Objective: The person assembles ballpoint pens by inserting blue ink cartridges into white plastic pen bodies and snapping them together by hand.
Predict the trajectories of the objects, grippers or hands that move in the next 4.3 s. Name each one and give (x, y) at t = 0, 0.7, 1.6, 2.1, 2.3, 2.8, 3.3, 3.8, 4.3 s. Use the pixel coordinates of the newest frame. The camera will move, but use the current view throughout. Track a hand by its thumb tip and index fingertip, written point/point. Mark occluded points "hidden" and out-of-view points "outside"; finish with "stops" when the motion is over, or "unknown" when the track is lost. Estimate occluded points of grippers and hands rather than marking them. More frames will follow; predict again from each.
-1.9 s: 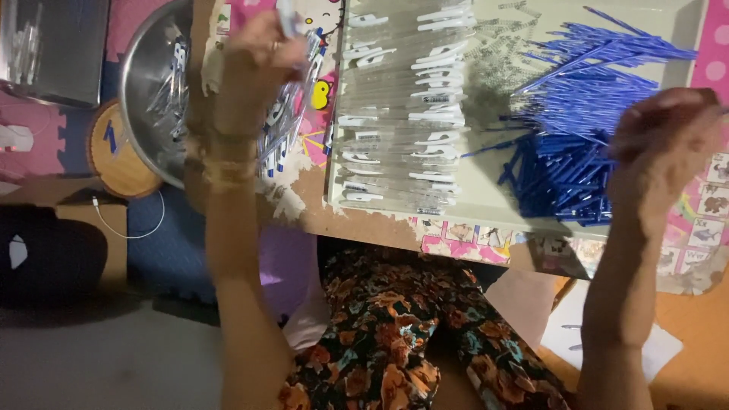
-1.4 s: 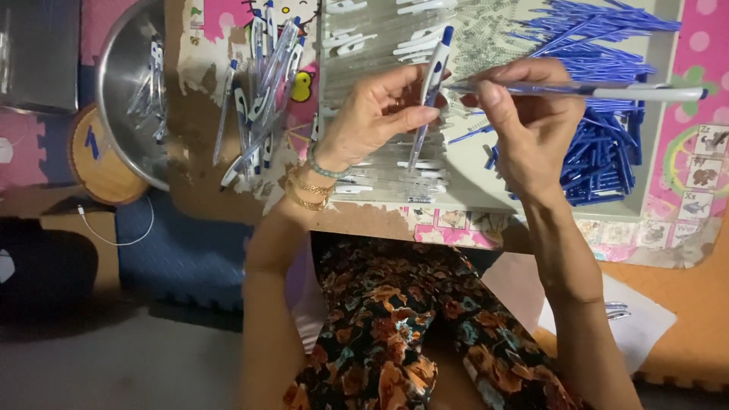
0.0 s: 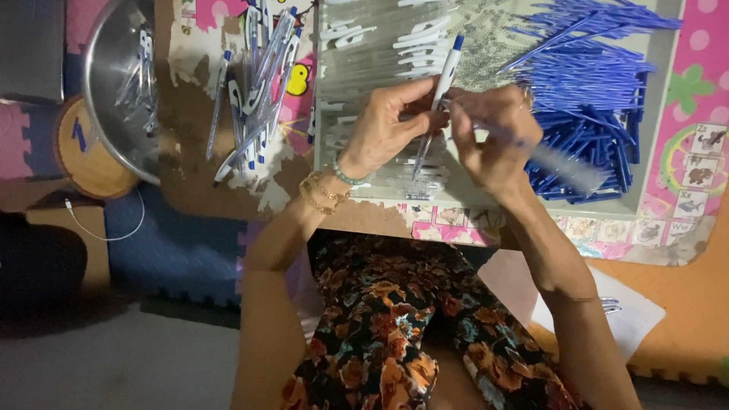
clear pen with white clip and blue button: (530, 148) (532, 42) (560, 123) (560, 124) (556, 133) (548, 156) (558, 61) (628, 90) (546, 77)
clear pen with white clip: (439, 107) (441, 133) (439, 117) (442, 120) (440, 123) (444, 128) (454, 158) (436, 156) (407, 62)
dark blue pen plunger: (458, 43) hidden (463, 57) (460, 58) (457, 61) (471, 70) (499, 114) hidden hidden
left hand: (437, 119)/(440, 80) (446, 145)/(466, 106) (443, 134)/(457, 104) (447, 137)/(459, 105) (445, 139)/(455, 107) (447, 144)/(456, 122) (452, 178)/(482, 124) (444, 170)/(472, 116) (489, 124)/(472, 102)
right hand: (459, 101)/(466, 104) (489, 77)/(477, 84) (475, 113)/(487, 110) (474, 112)/(489, 111) (471, 114)/(487, 117) (480, 122)/(479, 138) (525, 86)/(516, 107) (610, 116)/(603, 121) (511, 94)/(479, 89)

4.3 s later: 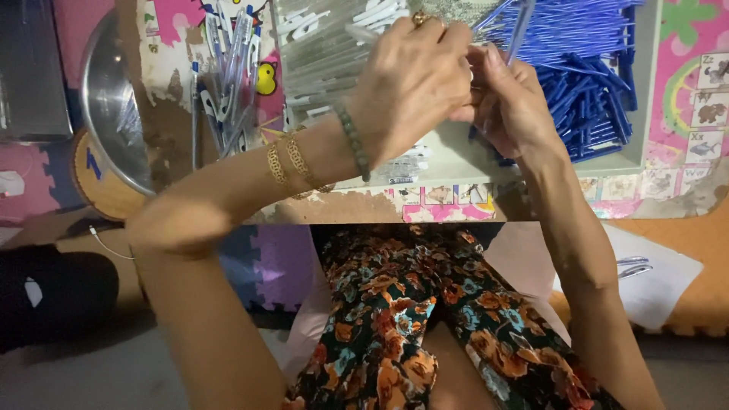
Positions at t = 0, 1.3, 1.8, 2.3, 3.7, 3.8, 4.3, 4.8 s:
clear pen with white clip and blue button: (518, 32) (645, 9) (589, 24) (537, 40) hidden hidden outside hidden
left hand: (468, 93)/(445, 73) (343, 289)/(450, 229) (290, 295)/(359, 241) (224, 137)/(203, 94) (200, 113)/(173, 99) (202, 112)/(177, 97) (162, 111)/(158, 102) (166, 117)/(159, 110)
right hand: (482, 57)/(450, 57) (611, 20)/(608, 34) unknown

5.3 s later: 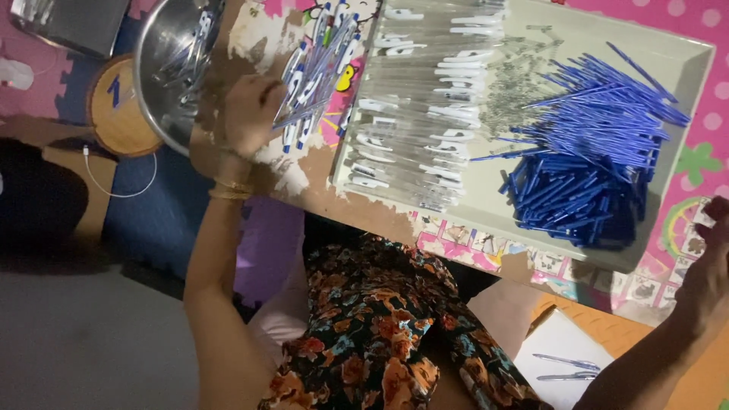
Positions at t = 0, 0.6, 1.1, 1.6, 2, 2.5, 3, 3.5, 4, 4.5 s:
clear pen with white clip and blue button: hidden hidden (688, 137) (606, 109) (673, 135) (603, 180) (600, 186) (543, 235) (621, 137) (617, 125)
clear pen with white clip: (298, 115) (303, 112) (359, 108) (494, 154) (507, 158) (506, 152) (503, 157) (499, 159) (503, 178) (504, 211)
dark blue pen plunger: hidden hidden hidden hidden (529, 115) (521, 99) (520, 109) (516, 110) (531, 143) (546, 170)
left hand: (284, 84)/(281, 94) (305, 125)/(296, 114) (360, 93)/(367, 97) (457, 152)/(469, 141) (477, 178)/(498, 165) (484, 168)/(505, 142) (492, 176)/(505, 146) (485, 175)/(494, 150) (479, 197)/(506, 169) (475, 229)/(523, 178)
right hand: outside/(710, 204) (686, 191)/(673, 177) (611, 160)/(587, 154) (546, 142)/(526, 135) (613, 145)/(583, 136) (530, 162)/(537, 156) (515, 157)/(527, 155) (498, 172)/(500, 176) (559, 142)/(541, 127) (588, 132)/(569, 157)

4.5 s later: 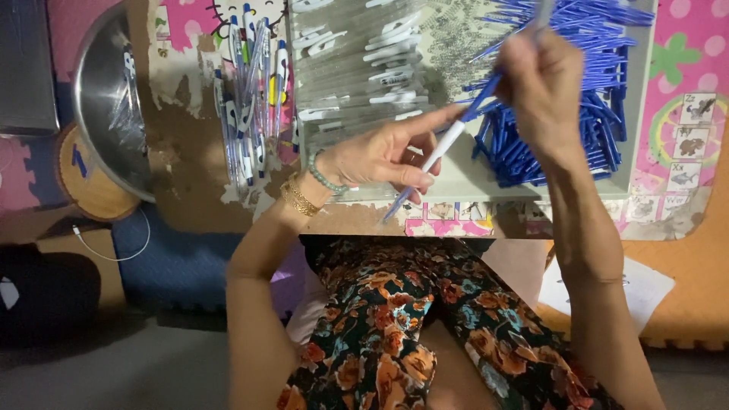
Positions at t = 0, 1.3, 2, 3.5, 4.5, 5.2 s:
clear pen with white clip and blue button: (542, 19) (517, 57) (619, 53) (656, 40) hidden hidden
clear pen with white clip: (428, 166) (428, 71) (385, 27) hidden hidden hidden
left hand: (428, 183)/(461, 114) (441, 49)/(429, 64) (397, 45)/(389, 49) (364, 64)/(365, 46) (301, 76)/(281, 42) (288, 77)/(258, 35)
right hand: (513, 39)/(504, 73) (477, 73)/(468, 81) (565, 57)/(559, 60) (633, 63)/(620, 48) unknown

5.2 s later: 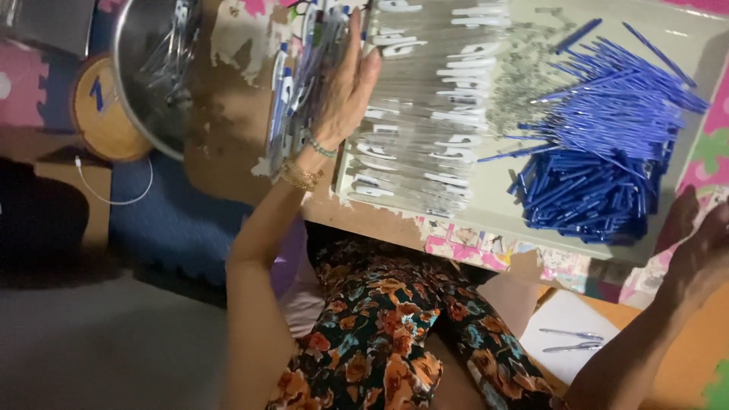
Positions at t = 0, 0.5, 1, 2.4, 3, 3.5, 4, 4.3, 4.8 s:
clear pen with white clip and blue button: hidden hidden hidden (570, 143) (572, 153) (646, 154) (590, 89) (701, 99) (637, 152)
clear pen with white clip: (276, 93) (290, 90) (274, 72) (462, 125) (462, 133) (462, 147) (468, 184) (457, 199) (459, 195)
dark blue pen plunger: hidden hidden hidden (487, 67) (491, 73) (505, 96) (527, 138) (614, 118) hidden
blue ink cartridge: hidden hidden hidden (447, 159) (442, 171) (430, 184) (437, 210) (520, 154) (521, 150)
left hand: (373, 59)/(353, 11) (297, 95)/(287, 86) (283, 88)/(276, 95) (461, 141)/(478, 109) (468, 142)/(478, 114) (460, 161)/(482, 127) (463, 196)/(502, 158) (461, 207)/(507, 154) (468, 201)/(509, 151)
right hand: (722, 210)/(718, 237) (724, 185)/(716, 170) (723, 183)/(687, 174) (496, 120)/(510, 122) (491, 124)/(504, 131) (559, 126)/(543, 128) (546, 112)/(531, 133) (670, 93)/(657, 81) (616, 172)/(620, 169)

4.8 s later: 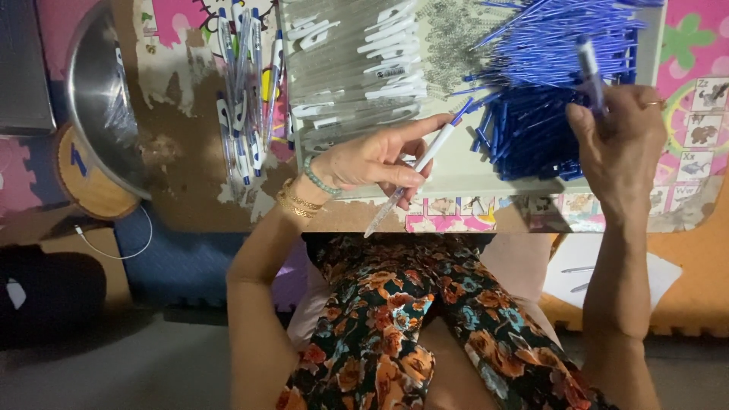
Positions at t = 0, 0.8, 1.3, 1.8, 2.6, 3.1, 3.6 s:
clear pen with white clip and blue button: (592, 77) (567, 53) (548, 35) (513, 43) (478, 71) (460, 85) (466, 58)
clear pen with white clip: (412, 177) (403, 158) (412, 108) (407, 103) (410, 106) (412, 108) (417, 140)
blue ink cartridge: (461, 113) (466, 91) (469, 78) (471, 56) hidden hidden hidden
left hand: (420, 182)/(452, 116) (416, 155)/(450, 100) (427, 93)/(444, 52) (423, 83)/(448, 43) (454, 148)/(475, 104) (427, 108)/(422, 56) (427, 138)/(422, 94)
right hand: (574, 106)/(581, 100) outside/(644, 12) (514, 42)/(491, 40) (476, 34)/(460, 47) unknown

